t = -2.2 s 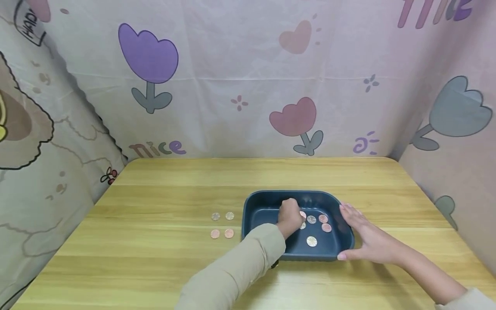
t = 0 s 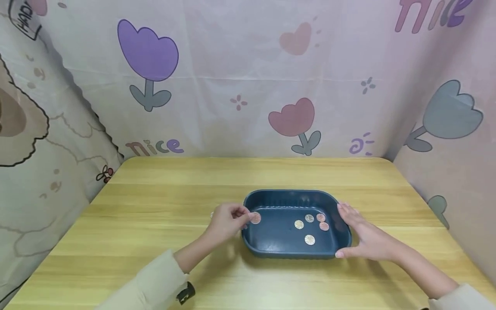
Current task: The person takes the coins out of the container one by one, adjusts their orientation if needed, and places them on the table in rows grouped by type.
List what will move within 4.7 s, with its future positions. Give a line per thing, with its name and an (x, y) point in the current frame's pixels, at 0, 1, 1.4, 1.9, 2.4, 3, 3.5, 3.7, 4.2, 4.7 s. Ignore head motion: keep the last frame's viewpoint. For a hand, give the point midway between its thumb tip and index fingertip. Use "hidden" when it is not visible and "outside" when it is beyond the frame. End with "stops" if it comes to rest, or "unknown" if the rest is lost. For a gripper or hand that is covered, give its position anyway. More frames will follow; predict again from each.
copper coin: (255, 218) (203, 231) (196, 231) stops
left hand: (247, 219) (192, 235) (184, 238) (181, 239) (180, 238) (208, 213) (255, 216) (270, 217) (295, 224) (308, 238)

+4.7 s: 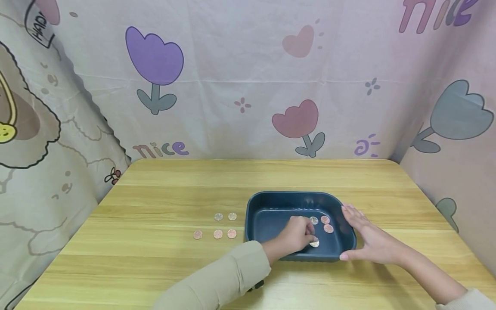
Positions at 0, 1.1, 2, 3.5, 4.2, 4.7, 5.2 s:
silver coin: (314, 242) (313, 244) (305, 233) (231, 211) (207, 213) (202, 217) (201, 217)
left hand: (312, 239) (306, 243) (299, 233) (223, 212) (197, 216) (191, 222) (191, 222)

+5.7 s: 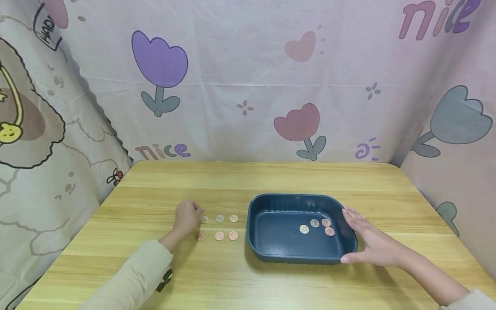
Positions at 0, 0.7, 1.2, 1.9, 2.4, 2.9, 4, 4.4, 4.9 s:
silver coin: (304, 229) (304, 229) (304, 229) (304, 229) (304, 229) (304, 230) (304, 233) (300, 227) (279, 225)
left hand: (196, 215) (238, 214) (271, 218) (299, 227) (300, 232) (302, 234) (298, 234) (292, 228) (272, 226)

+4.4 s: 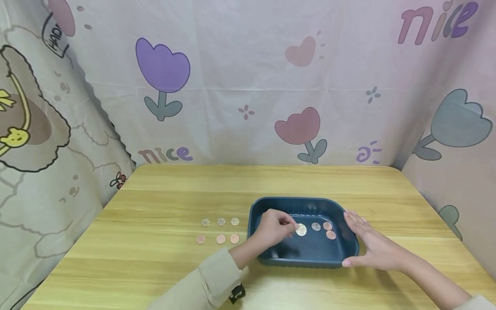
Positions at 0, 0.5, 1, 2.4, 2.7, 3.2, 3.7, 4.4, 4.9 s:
silver coin: (301, 230) (280, 227) (259, 225) (196, 220) (190, 223) stops
left hand: (293, 231) (273, 228) (250, 227) (184, 223) (177, 227) (175, 228) (180, 224) (245, 215) (266, 214)

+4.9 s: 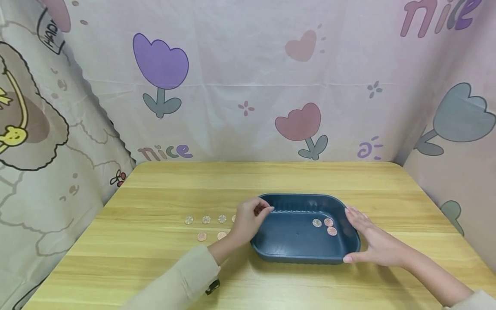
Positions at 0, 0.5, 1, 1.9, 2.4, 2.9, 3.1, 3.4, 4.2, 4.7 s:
silver coin: (317, 223) (317, 223) (317, 223) (317, 223) (316, 230) (310, 235) (310, 235) (307, 230) (275, 227) (246, 226)
left hand: (267, 211) (297, 211) (315, 212) (315, 224) (314, 234) (305, 236) (305, 234) (301, 231) (267, 228) (238, 227)

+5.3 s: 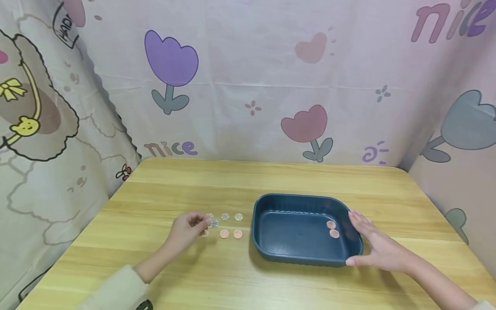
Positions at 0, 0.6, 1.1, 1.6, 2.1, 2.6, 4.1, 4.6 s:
silver coin: (213, 223) (180, 218) stops
left hand: (204, 225) (168, 222) (160, 221) (162, 224) (164, 212) (195, 215) (307, 227) (334, 225)

